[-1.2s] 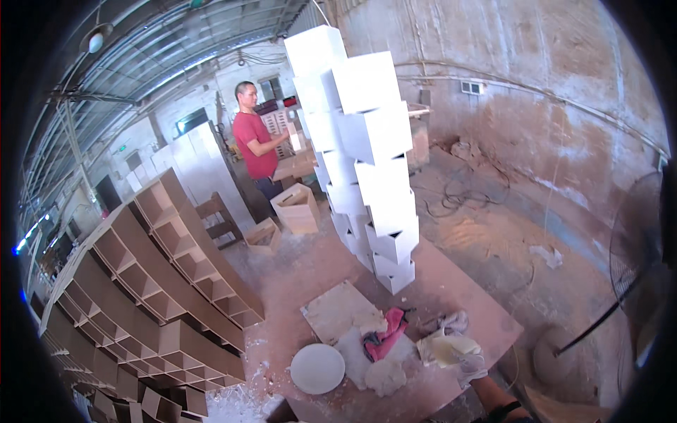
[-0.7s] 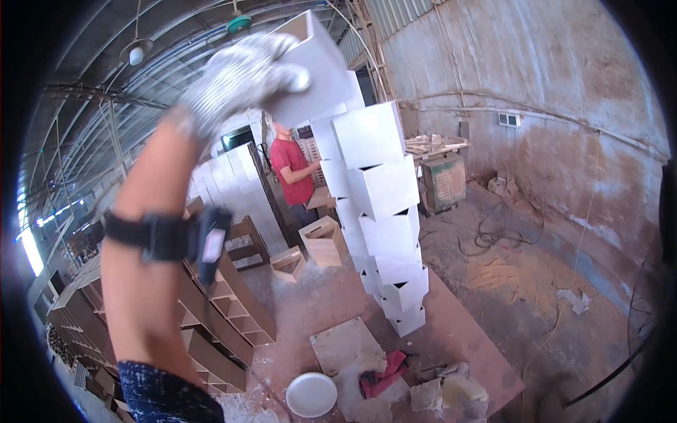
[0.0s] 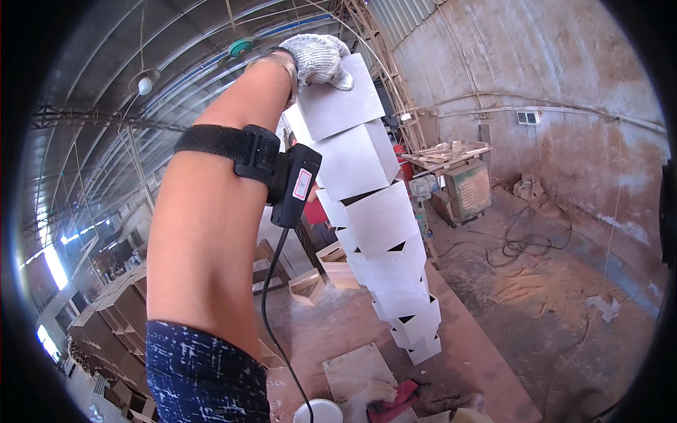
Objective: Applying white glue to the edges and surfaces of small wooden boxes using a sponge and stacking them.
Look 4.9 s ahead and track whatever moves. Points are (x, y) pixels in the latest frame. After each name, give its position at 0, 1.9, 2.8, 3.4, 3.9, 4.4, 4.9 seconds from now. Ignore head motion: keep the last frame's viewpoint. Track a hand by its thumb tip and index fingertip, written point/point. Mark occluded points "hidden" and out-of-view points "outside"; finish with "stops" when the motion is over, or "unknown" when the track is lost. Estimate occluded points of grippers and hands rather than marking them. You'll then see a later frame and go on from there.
small brown wooden box: (205, 371) (205, 371) (205, 371) (205, 371) (203, 370) (208, 394) outside
yellow sponge: (471, 417) (434, 420) outside (317, 391) (301, 385) (287, 395) (287, 395)
left hand: (347, 86)/(345, 63) (308, 399)/(316, 393) outside (230, 402)/(214, 390) (225, 375)/(221, 375) (211, 408)/(213, 411) outside
right hand: (473, 401)/(475, 389) outside/(436, 422) outside (323, 395)/(317, 378) (305, 392)/(305, 372) outside/(293, 418) (364, 387)/(407, 357)

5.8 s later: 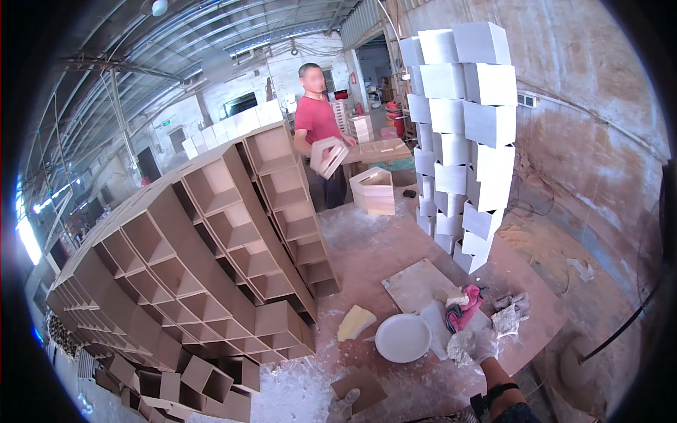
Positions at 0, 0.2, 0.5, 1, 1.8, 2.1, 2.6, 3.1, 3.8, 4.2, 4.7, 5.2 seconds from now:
glue-soaked white rag: (463, 347) (462, 347) (461, 349) (460, 340) (422, 362) (392, 372) (376, 407) (384, 392) (368, 384) (383, 400) outside (403, 406)
left hand: (357, 392)/(357, 382) (358, 392)/(358, 383) (357, 396)/(356, 389) (358, 394)/(358, 387) (348, 392)/(362, 386) (350, 401)/(359, 395) (348, 403)/(359, 397) stops
right hand: (467, 343)/(481, 328) (463, 345)/(477, 329) (454, 341)/(464, 335) (459, 342)/(458, 333) (436, 364)/(423, 357) (392, 376)/(393, 372) (383, 407)/(375, 401) (391, 396)/(386, 394) (371, 387)/(365, 383) (386, 406)/(382, 404) (392, 419)/(386, 417) (400, 406)/(400, 404)

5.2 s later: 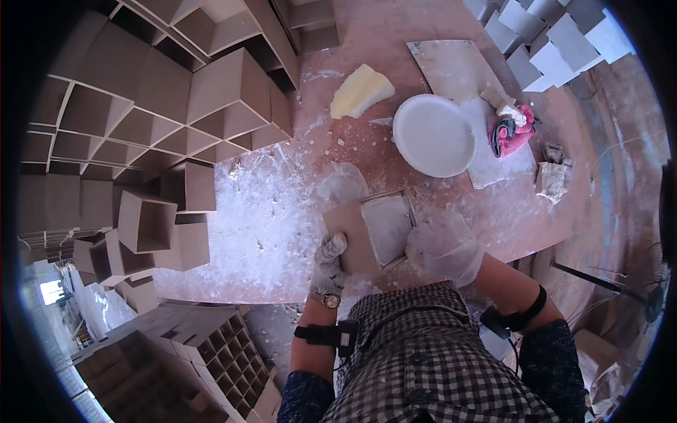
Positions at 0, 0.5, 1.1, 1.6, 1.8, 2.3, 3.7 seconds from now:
glue-soaked white rag: (419, 252) (411, 256) (412, 257) (387, 215) (403, 210) (394, 219) (376, 195)
left hand: (338, 237)/(349, 220) (339, 236)/(347, 220) (339, 229)/(348, 215) (345, 233)/(354, 215) (346, 232)/(351, 214) (344, 231)/(353, 216) (350, 228)/(355, 210)
right hand: (416, 251)/(417, 249) (408, 259)/(412, 255) (421, 255)/(416, 253) (391, 210)/(388, 205) (407, 208)/(405, 211) (400, 244)/(394, 232) (391, 209)/(379, 186)

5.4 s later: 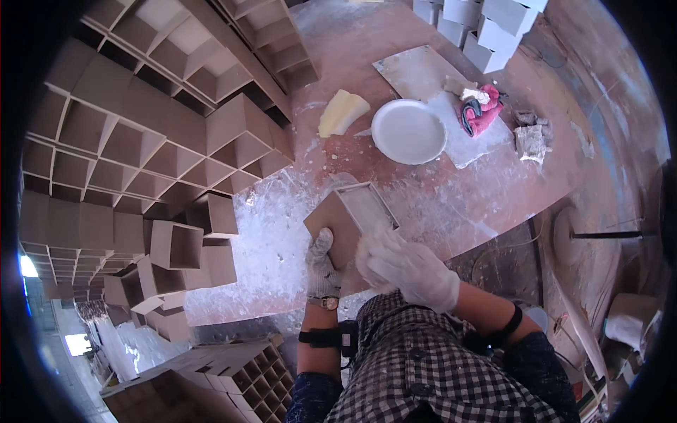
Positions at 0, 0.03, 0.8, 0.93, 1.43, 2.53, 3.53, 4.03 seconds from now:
small brown wooden box: (350, 223) (351, 222) (320, 230) (314, 232) (346, 207) (358, 207) (358, 201) (359, 199)
glue-soaked white rag: (373, 259) (383, 264) (425, 213) (428, 210) (411, 178) (349, 169) (428, 197) (431, 220)
left hand: (328, 232)/(333, 218) (325, 232)/(330, 217) (283, 255)/(285, 231) (296, 246)/(290, 226) (379, 231)/(368, 221) (360, 245)/(356, 221) (361, 243)/(357, 221) (340, 230)/(342, 218)
right hand: (392, 266)/(374, 250) (399, 274)/(380, 257) (430, 211)/(421, 204) (438, 209)/(425, 199) (422, 182)/(409, 165) (350, 156)/(348, 154) (432, 203)/(411, 191) (422, 225)/(408, 212)

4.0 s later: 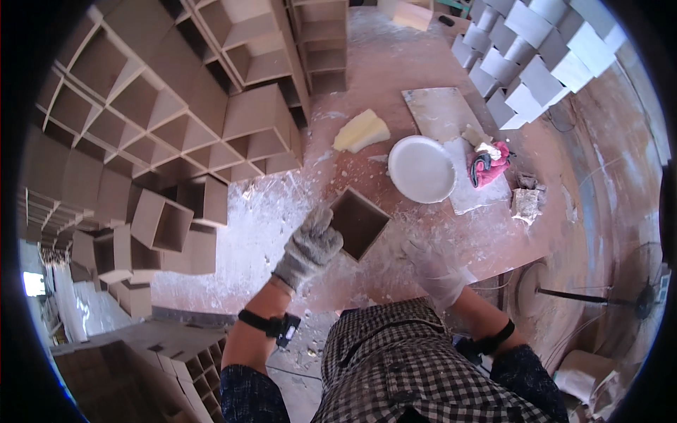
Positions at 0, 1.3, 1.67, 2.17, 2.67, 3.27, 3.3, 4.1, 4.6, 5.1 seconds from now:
small brown wooden box: (355, 224) (349, 228) (345, 229) (348, 228) (356, 230) (337, 242) (336, 245) (339, 244) (340, 242) (344, 251)
glue-soaked white rag: (419, 257) (377, 238) (386, 246) (381, 236) (398, 222) (402, 268) (404, 261) (358, 225) (389, 280) (365, 251)
left hand: (331, 249)/(335, 239) (341, 259)/(343, 252) (344, 263)/(342, 254) (343, 260)/(345, 253) (330, 257)/(341, 239) (326, 276)/(332, 262) (334, 281)/(339, 267) (341, 279)/(338, 269) (352, 279)/(353, 264) (318, 275)/(326, 263)
right hand: (409, 259)/(399, 245) (367, 243)/(363, 232) (378, 243)/(371, 242) (376, 234)/(372, 225) (401, 230)/(395, 212) (398, 271)/(393, 258) (408, 259)/(404, 248) (381, 235)/(371, 220) (393, 284)/(386, 271) (377, 247)/(367, 238)

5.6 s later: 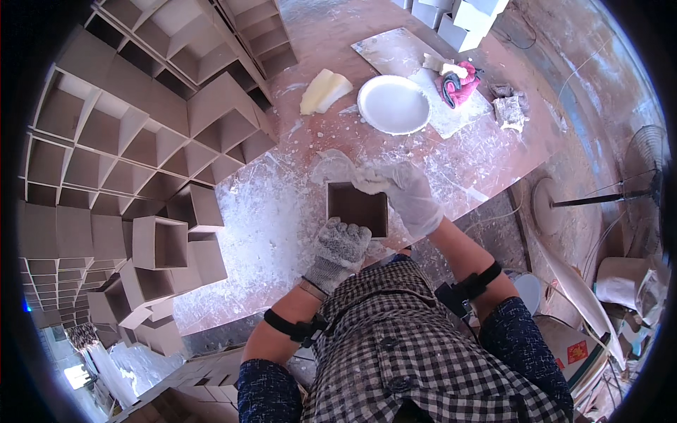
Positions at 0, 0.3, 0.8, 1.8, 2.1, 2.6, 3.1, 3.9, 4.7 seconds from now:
small brown wooden box: (357, 209) (352, 208) (356, 209) (346, 219) (349, 230) (327, 252) (311, 258) (361, 205) (375, 201)
glue-soaked white rag: (369, 180) (383, 234) (368, 238) (453, 181) (467, 149) (469, 137) (470, 125) (471, 148) (422, 120)
left hand: (370, 248)/(362, 238) (368, 252)/(359, 236) (351, 247)/(347, 230) (361, 219)/(355, 208) (357, 240)/(357, 209) (342, 268)/(336, 250) (327, 270)/(320, 254) (361, 234)/(360, 220) (369, 222)/(370, 214)
right hand: (378, 186)/(365, 167) (391, 245)/(376, 231) (371, 242)/(365, 235) (453, 196)/(451, 187) (464, 158)/(466, 139) (332, 108)/(320, 89) (340, 91)/(333, 67) (467, 162)/(473, 153) (425, 119)/(412, 126)

